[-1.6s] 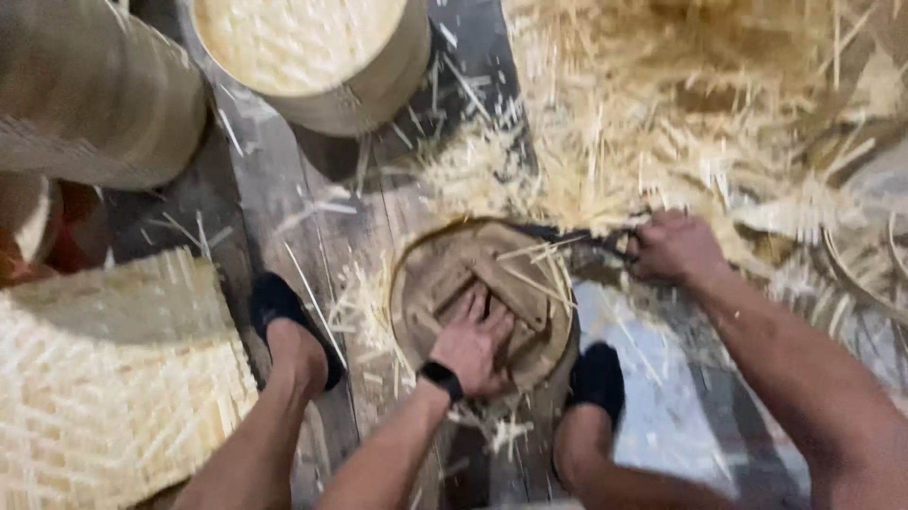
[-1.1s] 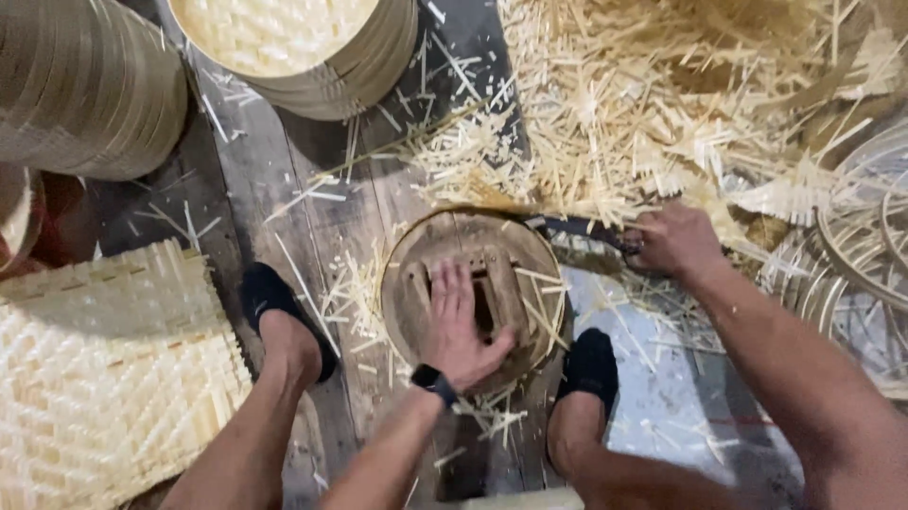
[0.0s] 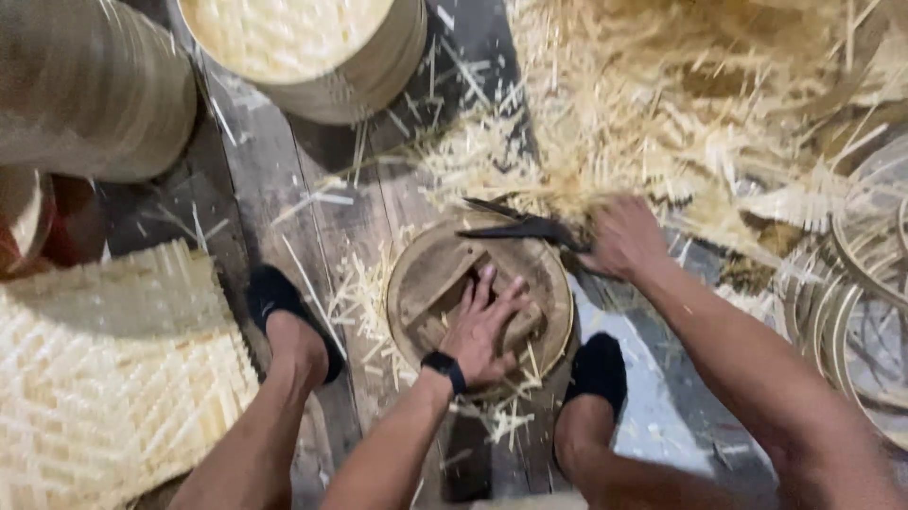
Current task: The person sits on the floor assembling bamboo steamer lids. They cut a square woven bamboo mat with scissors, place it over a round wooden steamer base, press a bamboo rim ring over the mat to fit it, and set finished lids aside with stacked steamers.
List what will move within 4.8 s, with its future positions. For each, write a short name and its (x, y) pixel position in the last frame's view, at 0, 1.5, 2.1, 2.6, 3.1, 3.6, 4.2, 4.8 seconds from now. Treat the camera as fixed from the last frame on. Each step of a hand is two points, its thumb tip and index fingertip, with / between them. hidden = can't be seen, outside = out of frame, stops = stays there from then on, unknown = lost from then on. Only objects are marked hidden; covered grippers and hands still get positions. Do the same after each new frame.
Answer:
black scissors: (546, 229) (625, 214) (640, 213) stops
round wooden mold with handle frame: (478, 305) (490, 313) (494, 307) (489, 319) (489, 287) (479, 282) (582, 344) (504, 308)
round woven bamboo lid: (478, 307) (490, 315) (498, 302) (490, 319) (488, 291) (474, 298) (398, 297) (475, 283)
left hand: (510, 362)/(528, 298) (513, 369)/(538, 336) (507, 215)/(488, 222) (407, 292)/(403, 295) (458, 364)/(446, 360) (444, 355)/(429, 347) (350, 280)/(337, 259) (404, 202)/(393, 186)
right hand: (584, 258)/(610, 226) (640, 253)/(663, 240) (570, 279)/(577, 287) (579, 327)/(582, 329) (574, 316)/(579, 316) (481, 326)/(492, 279) (659, 311)/(590, 287) (610, 331)/(591, 316)

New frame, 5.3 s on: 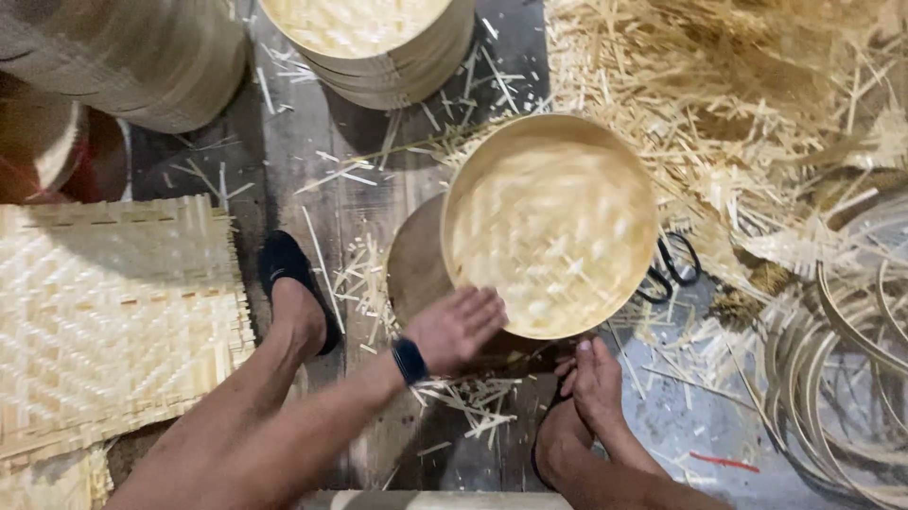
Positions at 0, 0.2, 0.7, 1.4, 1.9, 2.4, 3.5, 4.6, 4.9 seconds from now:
round woven bamboo lid: (549, 227) (462, 46) outside outside stops
square woven bamboo mat: (106, 326) (106, 326) (106, 326) (60, 356) (45, 330) (471, 294) (533, 298) (470, 247) (473, 256)
left hand: (473, 323)/(504, 303) (420, 147)/(435, 144) (352, 63)/(378, 50) (44, 382)/outside (43, 345)/(14, 346) (416, 432)/(426, 416) (486, 385)/(492, 379) (396, 272)/(360, 259) (377, 253)/(317, 240)
right hand: (581, 341)/(567, 342) (580, 339)/(565, 335) (578, 339)/(560, 339) (574, 332)/(558, 334) (571, 322)/(561, 326) (598, 288)/(580, 280) (465, 344)/(467, 283) (663, 247)/(693, 237) outside

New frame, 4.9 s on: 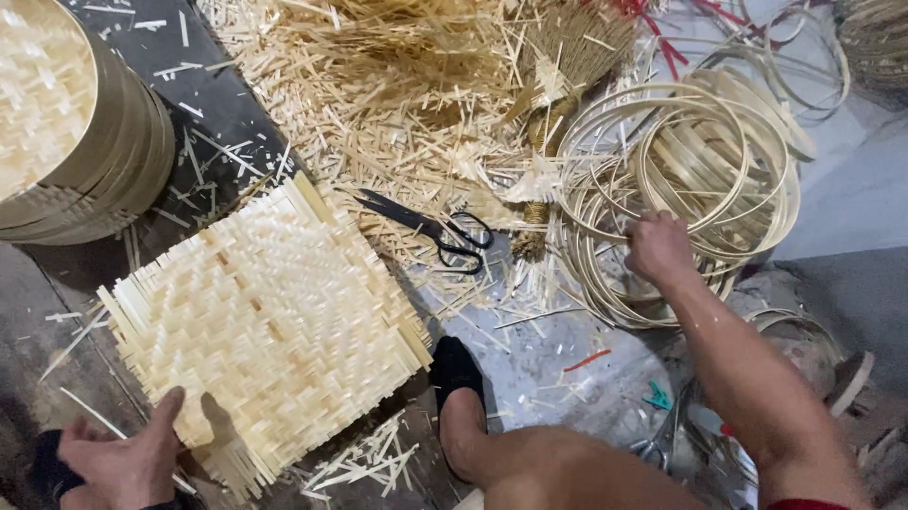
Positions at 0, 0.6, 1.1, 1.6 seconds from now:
bamboo rim ring: (655, 163) (690, 199) (684, 201) (268, 343)
left hand: (170, 401)/(73, 437) (130, 418)/(19, 444) (143, 411)/(52, 430) (102, 353)/(148, 325)
right hand: (637, 254)/(629, 244) (698, 277)/(693, 264) (712, 276)/(695, 256) (483, 298)/(444, 285)

